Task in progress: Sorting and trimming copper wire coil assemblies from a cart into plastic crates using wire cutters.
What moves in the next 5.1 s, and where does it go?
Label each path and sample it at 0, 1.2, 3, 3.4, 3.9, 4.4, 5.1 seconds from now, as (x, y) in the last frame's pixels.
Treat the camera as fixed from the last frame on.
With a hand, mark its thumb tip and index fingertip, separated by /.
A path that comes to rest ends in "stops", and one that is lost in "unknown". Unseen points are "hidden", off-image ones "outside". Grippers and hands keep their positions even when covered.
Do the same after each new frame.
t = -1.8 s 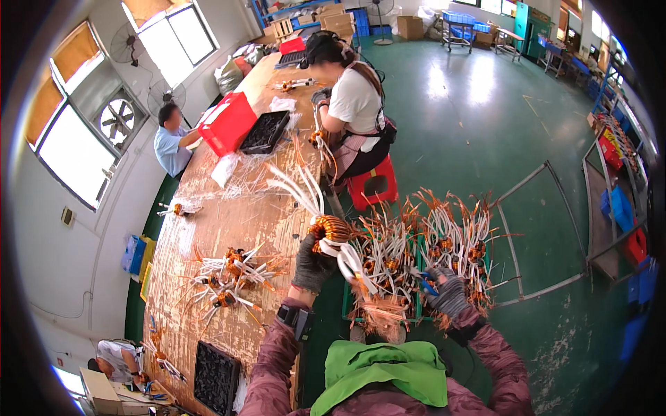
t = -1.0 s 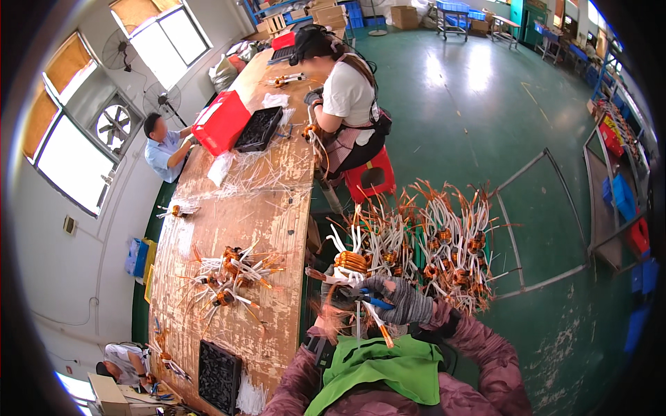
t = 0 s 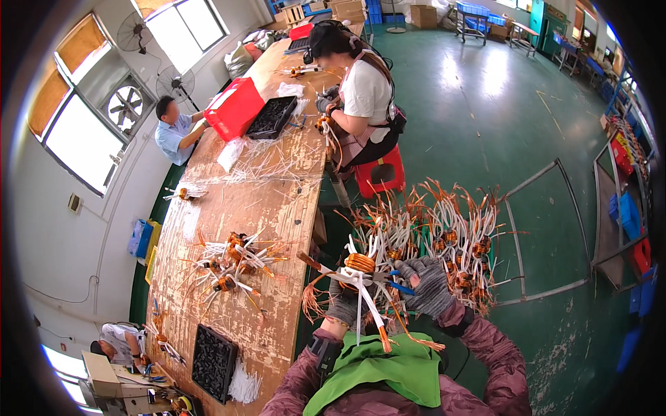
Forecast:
blue-handled wire cutters: (395, 283) (415, 286) (426, 326) (464, 357) (455, 368) (416, 304) (403, 292)
copper coil with white leads: (359, 264) (376, 280) hidden hidden hidden hidden hidden
copper coil with white leads: hidden hidden hidden (398, 250) (391, 256) (370, 287) (348, 286)
left hand: (336, 270)/(352, 266) (372, 283)/(381, 274) (263, 230)/(257, 225) (407, 256)/(396, 248) (395, 262)/(384, 257) (369, 298)/(369, 276) (348, 299)/(344, 275)
right hand: (405, 283)/(401, 264) (425, 291)/(411, 265) (419, 334)/(425, 329) (456, 363)/(462, 362) (447, 374)/(453, 372) (414, 311)/(416, 293) (402, 302)/(396, 287)

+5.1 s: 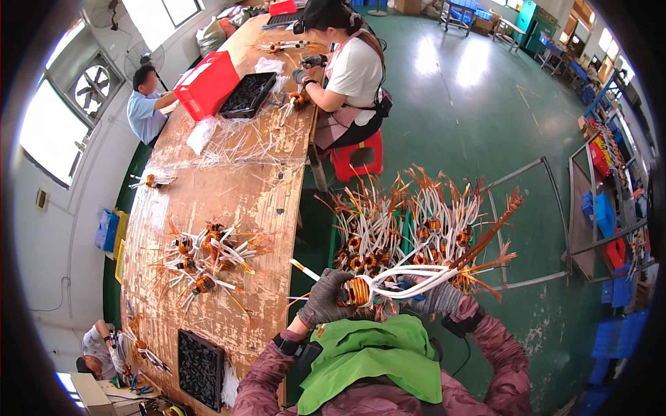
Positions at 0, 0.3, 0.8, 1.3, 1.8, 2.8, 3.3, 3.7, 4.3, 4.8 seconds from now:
blue-handled wire cutters: (410, 292) (413, 295) (431, 269) (405, 265) (407, 262) (398, 275) (403, 274) (396, 275) (418, 287) (402, 303)
copper coil with white leads: (355, 291) (357, 290) (328, 209) (363, 239) (368, 239) (362, 242) (365, 247) (362, 246) (279, 231) (173, 269)
left hand: (355, 304)/(350, 279) (356, 303)/(353, 277) (307, 220)/(322, 209) (339, 238)/(355, 236) (344, 242)/(357, 239) (339, 243)/(357, 241) (344, 243)/(363, 241) (340, 243)/(360, 240) (269, 236)/(279, 228) (171, 265)/(173, 262)
right hand: (409, 302)/(401, 287) (414, 295)/(409, 281) (432, 278)/(436, 255) (414, 270)/(416, 244) (418, 267)/(418, 243) (399, 280)/(405, 262) (405, 279)/(408, 258) (392, 278)/(398, 257) (414, 293)/(415, 279) (397, 309)/(404, 296)

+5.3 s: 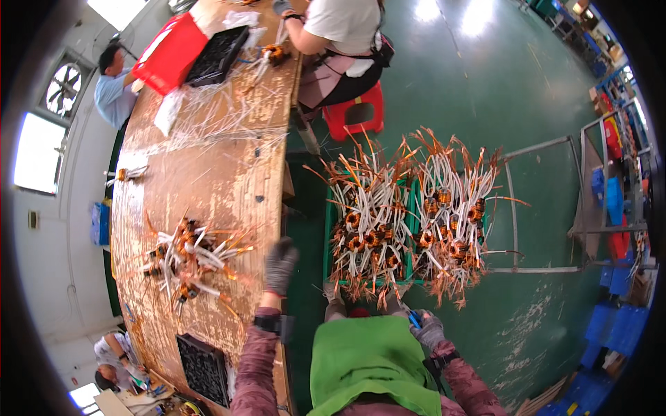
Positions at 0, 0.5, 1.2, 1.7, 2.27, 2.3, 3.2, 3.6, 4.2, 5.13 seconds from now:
blue-handled wire cutters: (412, 317) (448, 358) (432, 311) (436, 320) (444, 320) (444, 320) (460, 296) (459, 286) (445, 302) (434, 301)
copper coil with white leads: hidden (361, 218) (401, 260) (422, 392) outside outside outside (433, 399) (467, 383) (464, 387)
left hand: (295, 252)/(291, 242) (356, 244)/(340, 235) (377, 292)/(371, 270) (379, 325)/(376, 298) (385, 327)/(383, 303) (385, 326)/(383, 303) (330, 266)/(313, 223) (330, 246)/(348, 234) (373, 269)/(391, 268) (378, 280)/(394, 272)
right hand: (411, 327)/(416, 313) (442, 362)/(448, 357) (430, 321)/(436, 303) (433, 323)/(441, 299) (439, 323)/(446, 301) (440, 323)/(447, 301) (460, 303)/(466, 282) (457, 291)/(467, 265) (457, 303)/(454, 284) (430, 306)/(429, 288)

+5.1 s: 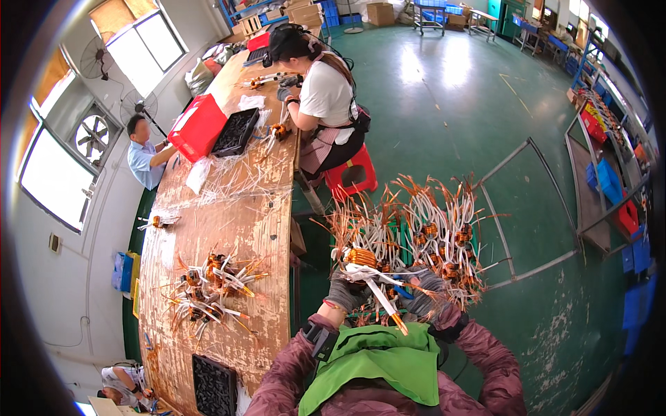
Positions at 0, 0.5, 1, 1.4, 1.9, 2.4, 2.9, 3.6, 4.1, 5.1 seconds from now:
blue-handled wire cutters: (400, 287) (406, 304) (410, 318) (411, 325) (440, 358) (461, 366) (420, 315) (381, 298) (428, 269) (395, 276)
copper coil with white leads: (360, 260) (348, 267) (166, 268) (215, 255) hidden hidden hidden (188, 247) stops
copper coil with white leads: (368, 272) (368, 272) (368, 272) (368, 272) (364, 272) (368, 272) (368, 295) (357, 298) (335, 255) (344, 251)
left hand: (348, 270)/(362, 266) (341, 266)/(350, 263) (189, 273)/(181, 265) (224, 263)/(217, 257) (369, 282)/(355, 275) (379, 275)/(360, 265) (374, 304)/(367, 279) (365, 308)/(351, 280) (349, 271)/(339, 242) (329, 237)/(349, 236)
right hand: (396, 291)/(394, 278) (406, 297)/(404, 289) (411, 325)/(417, 316) (410, 335)/(416, 322) (437, 366)/(443, 358) (457, 373)/(462, 368) (418, 324)/(423, 310) (382, 311)/(391, 292) (422, 278)/(425, 262) (402, 267)/(394, 257)

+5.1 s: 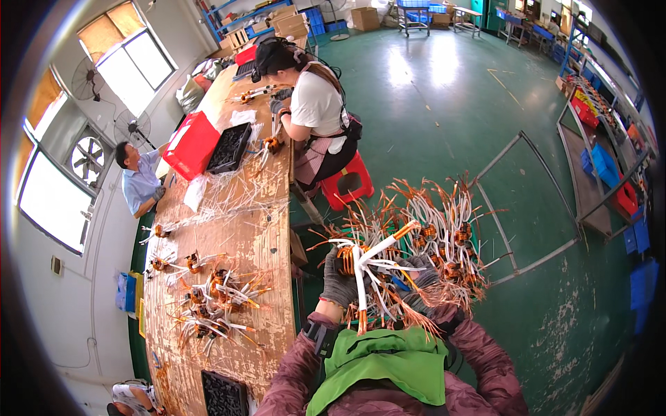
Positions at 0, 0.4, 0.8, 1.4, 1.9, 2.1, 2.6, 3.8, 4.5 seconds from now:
blue-handled wire cutters: (400, 282) (398, 277) (403, 287) (392, 292) (398, 288) (417, 303) (427, 308) (463, 368) (456, 385)
copper coil with white leads: (349, 260) (354, 262) (350, 256) (354, 257) (365, 258) (342, 258) (178, 316) hidden hidden
left hand: (333, 247)/(352, 245) (339, 250)/(360, 249) (330, 251)/(352, 244) (334, 257)/(351, 246) (341, 259)/(361, 248) (332, 258)/(346, 243) (189, 313)/(189, 303) (359, 272)/(347, 264) (364, 278)/(352, 267)
right hand: (406, 273)/(398, 264) (404, 282)/(399, 272) (395, 295)/(398, 277) (382, 300)/(385, 291) (391, 297)/(394, 286) (409, 310)/(409, 302) (421, 315)/(424, 304) (458, 375)/(463, 369) (453, 389)/(458, 386)

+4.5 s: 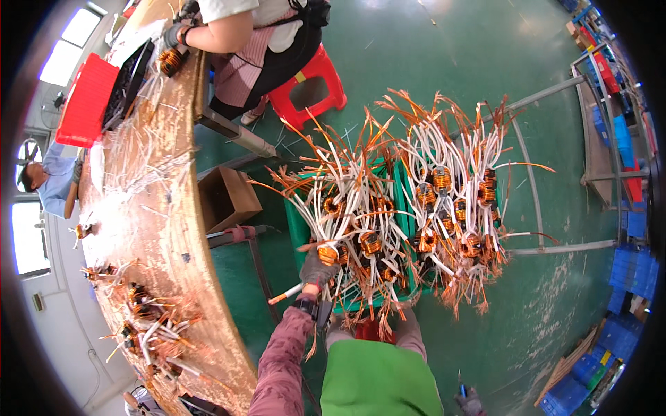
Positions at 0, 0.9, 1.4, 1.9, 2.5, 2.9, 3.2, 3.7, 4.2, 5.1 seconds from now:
blue-handled wire cutters: (461, 388) outside outside outside (471, 392) outside outside outside (417, 405) (428, 396)
copper coil with white leads: (330, 254) outside outside outside outside (244, 367) (282, 395) (307, 392) (334, 393) (364, 375)
left hand: (340, 267)/(320, 246) outside outside outside outside/(190, 391) (210, 375)/(238, 356) (237, 403)/(278, 379) (269, 399)/(310, 380) (294, 397)/(348, 376) (336, 388)/(370, 354)
right hand: (457, 395)/(462, 388) outside outside outside (464, 399)/(471, 382) outside outside outside (435, 415)/(432, 375) (428, 397)/(453, 378)

